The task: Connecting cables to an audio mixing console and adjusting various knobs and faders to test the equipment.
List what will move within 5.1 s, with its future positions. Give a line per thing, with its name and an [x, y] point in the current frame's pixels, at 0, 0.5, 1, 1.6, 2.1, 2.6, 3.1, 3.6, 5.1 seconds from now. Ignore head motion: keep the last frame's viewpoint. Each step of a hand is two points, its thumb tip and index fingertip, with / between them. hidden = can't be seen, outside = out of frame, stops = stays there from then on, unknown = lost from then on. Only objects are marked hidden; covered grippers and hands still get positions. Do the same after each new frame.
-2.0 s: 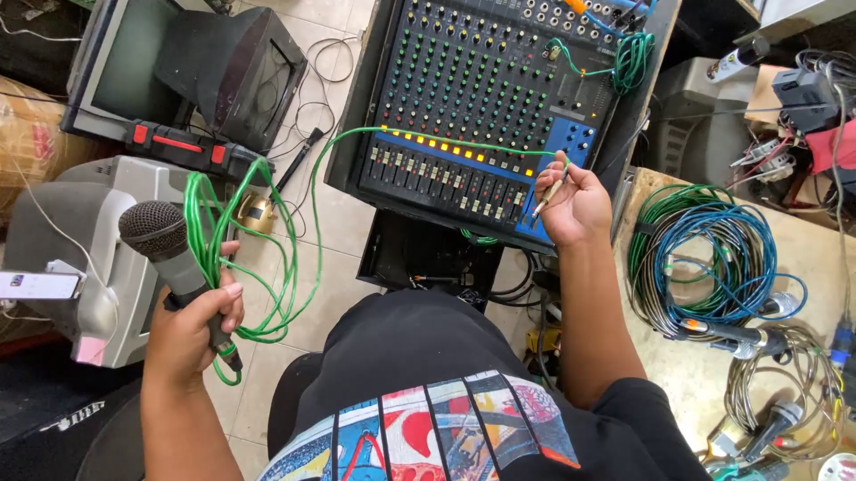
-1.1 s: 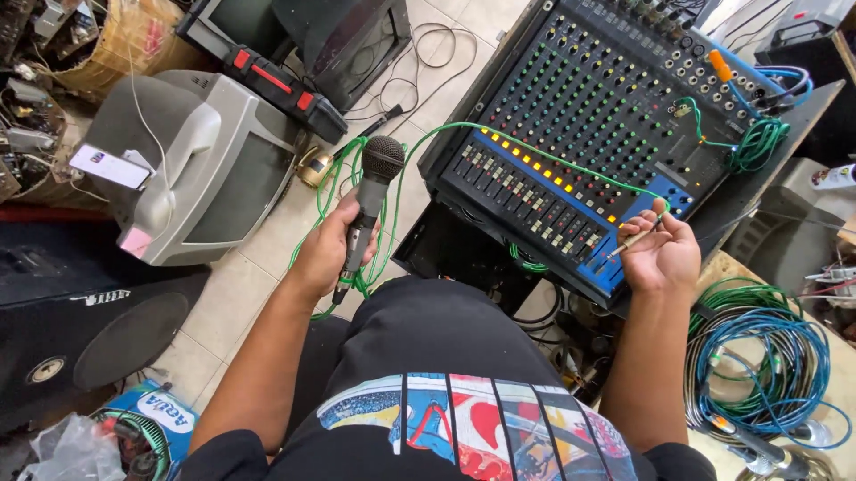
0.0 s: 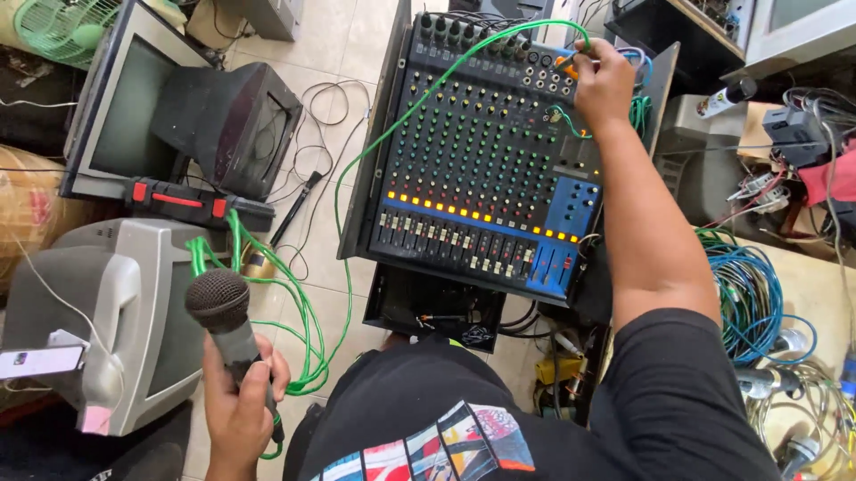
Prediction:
grey microphone with green cable: [237, 347] [231, 344] [235, 355] [268, 390] [274, 459] outside outside [342, 440] [371, 409]
left hand: [262, 359]/[260, 344] [253, 355]/[232, 316] [256, 360]/[248, 336] [288, 410]/[234, 354] [310, 470]/[240, 433] outside outside/[414, 480] [379, 465]/[394, 434] [369, 409]/[375, 429]
right hand: [578, 53]/[574, 46] [553, 51]/[548, 46] [544, 61]/[534, 57] [547, 61]/[537, 57] [540, 94]/[545, 80] [505, 245]/[505, 243] [537, 139]/[532, 136] [537, 108]/[536, 99] [534, 102]/[546, 112]

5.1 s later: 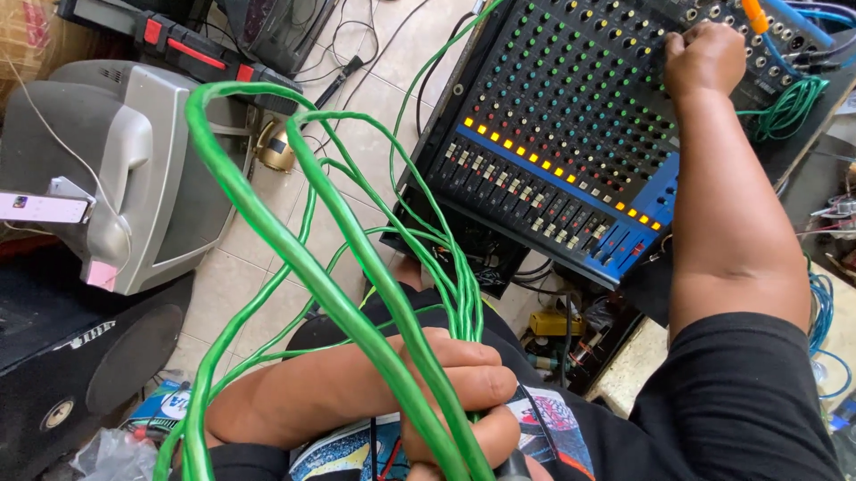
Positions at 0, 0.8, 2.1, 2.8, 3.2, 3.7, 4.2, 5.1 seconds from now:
grey microphone with green cable: [461, 414] [466, 414] [490, 446] [492, 432] [488, 420] [479, 372] [429, 192] [390, 194]
left hand: [466, 421]/[459, 434] [517, 427]/[509, 422] outside/[526, 451] [552, 464]/[525, 440] [540, 448]/[524, 430] [455, 341]/[438, 332] [448, 222]/[404, 148] [390, 211]/[364, 168]
right hand: [671, 32]/[679, 50] [587, 150]/[589, 168] [548, 201]/[560, 186] [546, 207]/[557, 192] [662, 80]/[660, 87] [674, 35]/[677, 38] [661, 41]/[667, 42] [687, 1]/outside

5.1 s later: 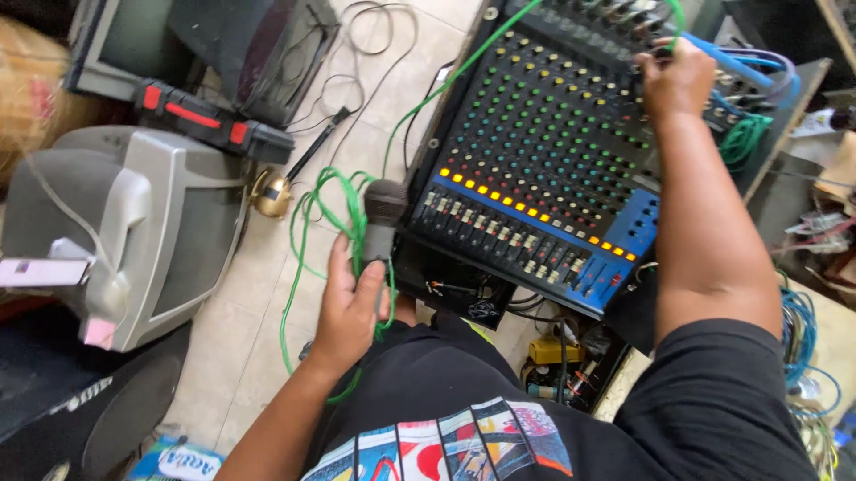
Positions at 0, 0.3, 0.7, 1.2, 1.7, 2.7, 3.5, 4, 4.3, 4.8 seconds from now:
grey microphone with green cable: [379, 243] [363, 249] [359, 252] [360, 252] [356, 260] [357, 265] [357, 263] [363, 259] [366, 266] [335, 356]
left hand: [376, 266]/[351, 226] [366, 268]/[344, 231] [361, 270]/[339, 238] [361, 269]/[340, 237] [356, 277]/[336, 246] [352, 283]/[329, 251] [353, 282]/[329, 250] [358, 278]/[336, 246] [361, 289]/[343, 253] [341, 380]/[298, 312]
right hand: [636, 55]/[651, 46] [637, 57]/[656, 54] [637, 54]/[656, 54] [636, 55]/[657, 54] [639, 52]/[650, 43] [645, 50]/[664, 47] [656, 47]/[666, 54] [629, 63]/[636, 64] [630, 58]/[637, 60] [583, 230]/[583, 227]

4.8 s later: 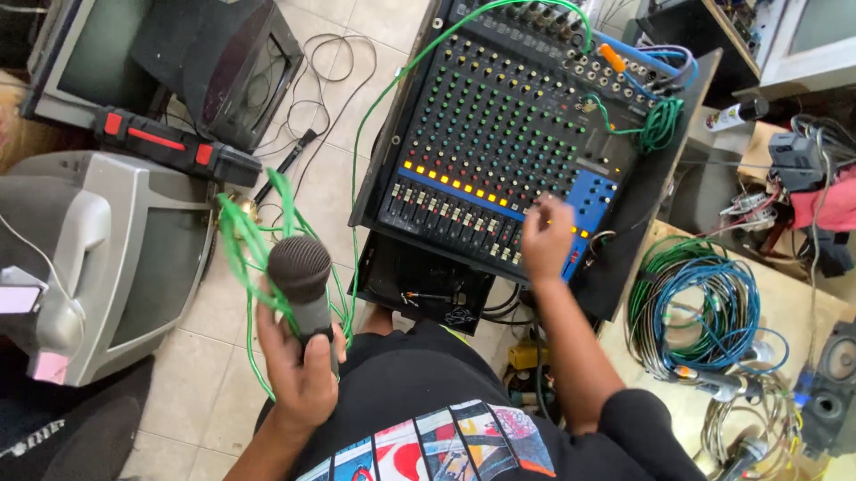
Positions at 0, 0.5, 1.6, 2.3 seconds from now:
grey microphone with green cable: [310, 314] [366, 443] [350, 436] [367, 423]
left hand: [317, 334]/[273, 276] [406, 434]/[382, 408] [391, 435]/[366, 401] [379, 399]/[383, 380]
right hand: [537, 211]/[536, 209] [498, 257]/[496, 251] [490, 267]/[487, 268] [520, 218]/[516, 213]

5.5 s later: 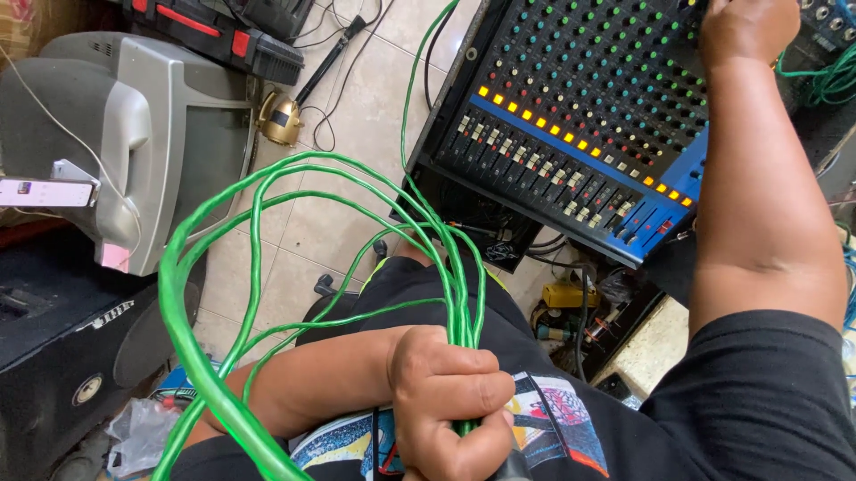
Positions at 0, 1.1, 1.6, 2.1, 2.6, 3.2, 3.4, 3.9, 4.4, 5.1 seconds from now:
grey microphone with green cable: [461, 414] [279, 200] [274, 226] [276, 228] [257, 229] [262, 223] [251, 222] outside outside outside
left hand: [506, 450]/[486, 431] [274, 239]/[243, 166] [270, 248]/[251, 197] [272, 248]/[245, 200] [249, 249]/[231, 202] [259, 238]/[236, 192] [250, 243]/[232, 193] outside/[82, 247] outside outside

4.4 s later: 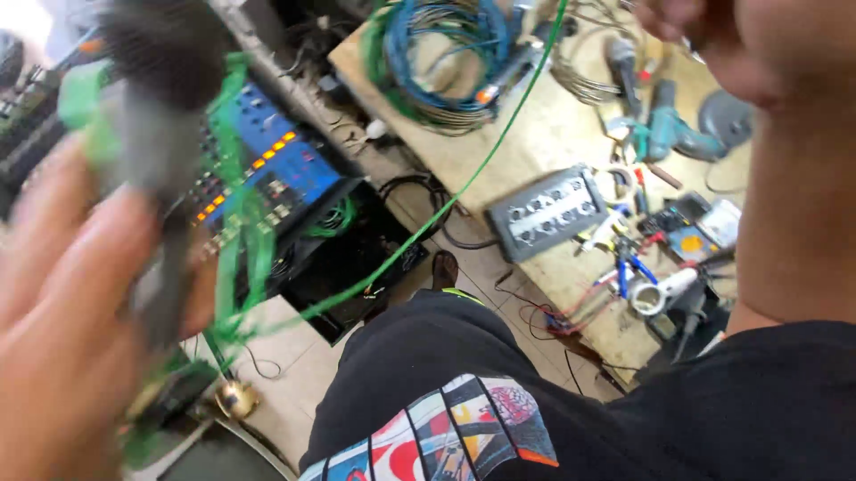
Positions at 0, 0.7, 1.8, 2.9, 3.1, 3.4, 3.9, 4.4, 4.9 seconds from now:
grey microphone with green cable: [160, 160] [581, 42] [616, 62] [605, 80] stops
left hand: [162, 240]/[188, 223] [573, 13]/[570, 45] [601, 58]/[590, 72] [133, 284]/[102, 293] [76, 267]/[81, 283] [61, 265]/[95, 277] [63, 268]/[89, 281] stops
right hand: [688, 22]/[656, 8] [553, 282]/[545, 273] [678, 133]/[678, 127] [475, 235]/[478, 226] [400, 253]/[405, 243] [362, 254]/[368, 244] [344, 177]/[334, 129] [338, 160]/[328, 130] [301, 126]/[301, 113]

